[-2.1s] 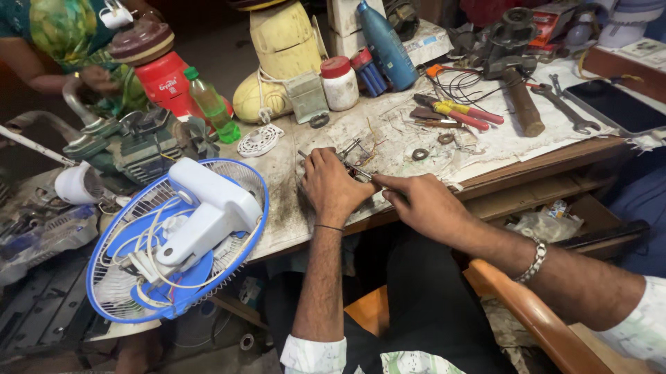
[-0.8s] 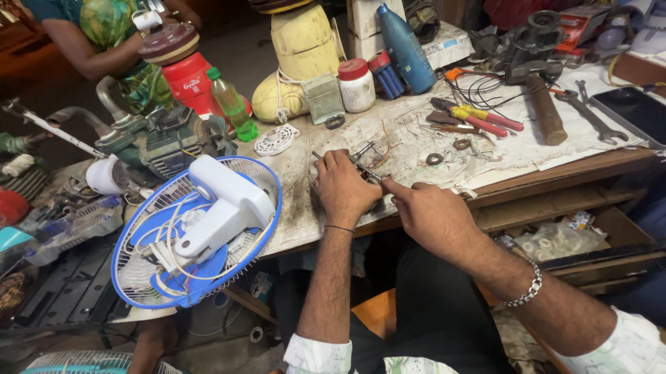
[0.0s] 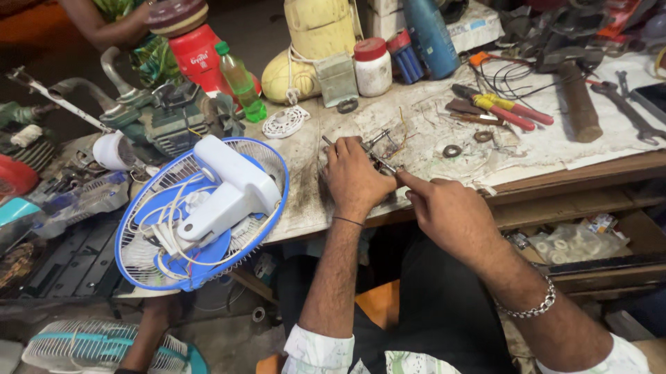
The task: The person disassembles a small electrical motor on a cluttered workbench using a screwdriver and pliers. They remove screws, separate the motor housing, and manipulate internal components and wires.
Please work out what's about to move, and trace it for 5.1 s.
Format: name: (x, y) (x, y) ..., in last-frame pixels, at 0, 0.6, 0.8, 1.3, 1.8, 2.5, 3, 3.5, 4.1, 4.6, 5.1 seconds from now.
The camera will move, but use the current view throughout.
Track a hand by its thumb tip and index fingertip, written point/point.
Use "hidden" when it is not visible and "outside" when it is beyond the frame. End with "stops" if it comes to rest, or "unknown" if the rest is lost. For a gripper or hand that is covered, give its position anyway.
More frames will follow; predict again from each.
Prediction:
green-handled screwdriver: (395, 172) (399, 173) (399, 172) (400, 174) (407, 182) (400, 173) (414, 179) (449, 127) (442, 137) stops
steel-shaft nut driver: hidden hidden hidden hidden hidden hidden hidden hidden hidden (427, 178) (411, 196)
left hand: (395, 174)/(356, 146) (392, 177)/(354, 144) (391, 177)/(353, 143) (393, 177)/(353, 143) (397, 177)/(353, 143) (403, 179)/(356, 139) (405, 175)/(352, 129) (339, 161)/(334, 157) (327, 150)/(326, 133) (353, 188)/(352, 191) (392, 182)/(381, 175)
right hand: (412, 197)/(401, 173) (414, 202)/(402, 176) (414, 202)/(401, 175) (413, 201)/(401, 175) (414, 207)/(407, 172) (424, 196)/(407, 171) (418, 187)/(407, 161) (464, 135)/(461, 112) (387, 186)/(399, 145) (415, 160)/(420, 139) (412, 204)/(417, 192)

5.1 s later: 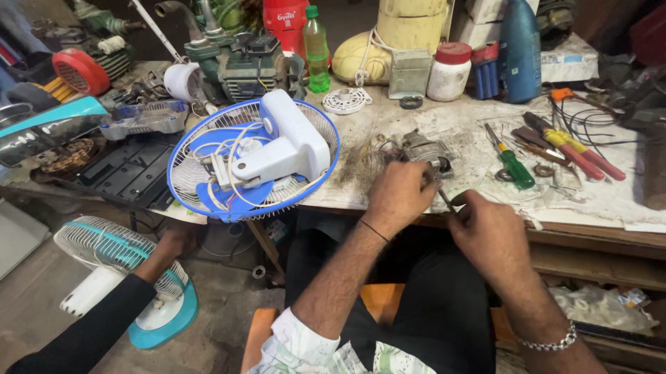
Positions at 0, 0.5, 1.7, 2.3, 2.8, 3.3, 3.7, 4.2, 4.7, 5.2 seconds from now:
steel-shaft nut driver: (452, 208) (468, 192) (463, 186) stops
left hand: (437, 189)/(428, 179) (440, 188)/(448, 145) (439, 181)/(444, 140) (438, 181)/(440, 138) stops
right hand: (451, 215)/(461, 205) (474, 186)/(476, 209) (468, 191)/(481, 197) (465, 193)/(480, 195) (466, 186)/(477, 196) (468, 183)/(475, 198) (469, 181)/(476, 200) (467, 184)/(471, 202) (467, 187)/(478, 194) (464, 186)/(475, 196)

